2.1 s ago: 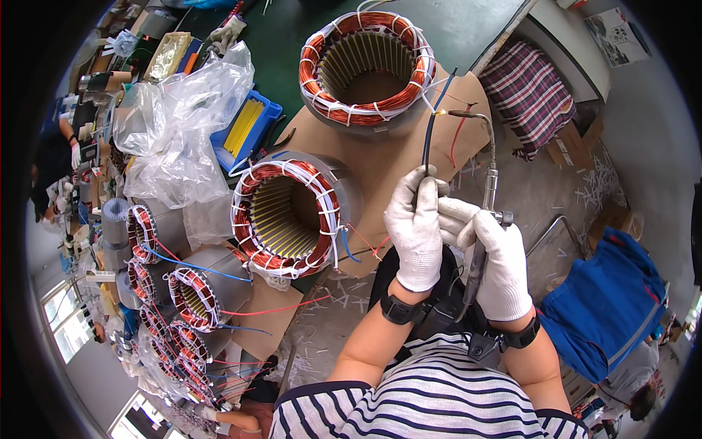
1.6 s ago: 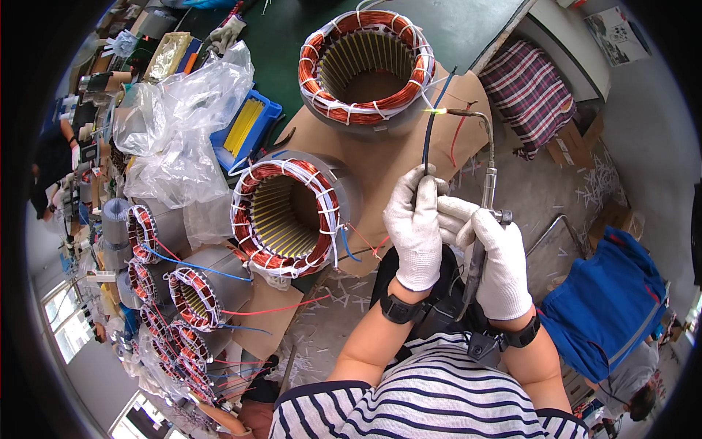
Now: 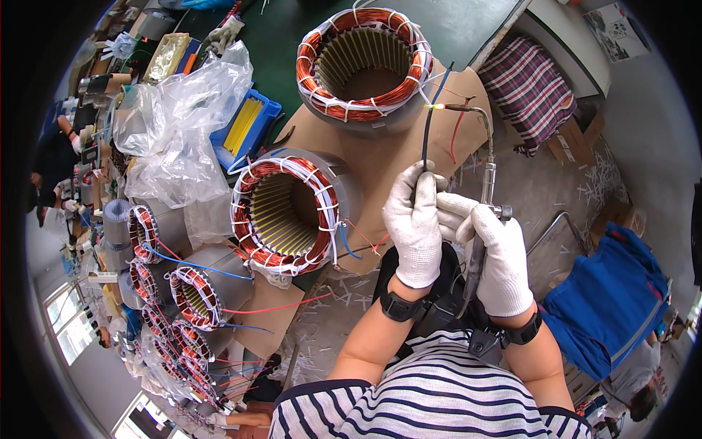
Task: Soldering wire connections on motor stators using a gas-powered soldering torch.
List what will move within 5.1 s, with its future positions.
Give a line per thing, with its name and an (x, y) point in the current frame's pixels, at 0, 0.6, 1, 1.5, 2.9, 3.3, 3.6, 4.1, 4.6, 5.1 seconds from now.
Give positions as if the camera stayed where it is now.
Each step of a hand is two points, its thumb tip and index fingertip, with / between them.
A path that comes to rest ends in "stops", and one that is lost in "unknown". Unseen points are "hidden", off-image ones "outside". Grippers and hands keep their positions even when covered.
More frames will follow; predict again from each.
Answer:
gas soldering torch: (487, 194) (486, 193) (482, 192) (483, 194) (559, 197) (506, 236) (499, 250) (476, 290) (437, 291) (434, 295)
red lead wire: (378, 244) (378, 244) (378, 244) (378, 244) (378, 244) (378, 244) (378, 249) (380, 261) (383, 251) (386, 249)
right hand: (476, 208)/(446, 200) (477, 205)/(448, 222) (471, 205)/(439, 200) (474, 208)/(439, 201) (563, 201)/(531, 213) (512, 234)/(477, 252) (500, 250)/(465, 266) (475, 292)/(456, 315) (432, 299)/(405, 288) (429, 301)/(409, 316)

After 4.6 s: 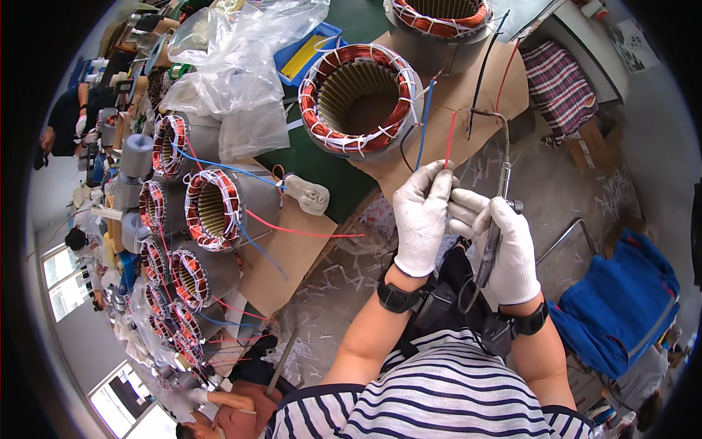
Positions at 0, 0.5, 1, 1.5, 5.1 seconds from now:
right hand: (499, 199)/(465, 196) (497, 198)/(473, 222) (493, 197)/(476, 223) (494, 199)/(463, 201) (488, 202)/(461, 197)

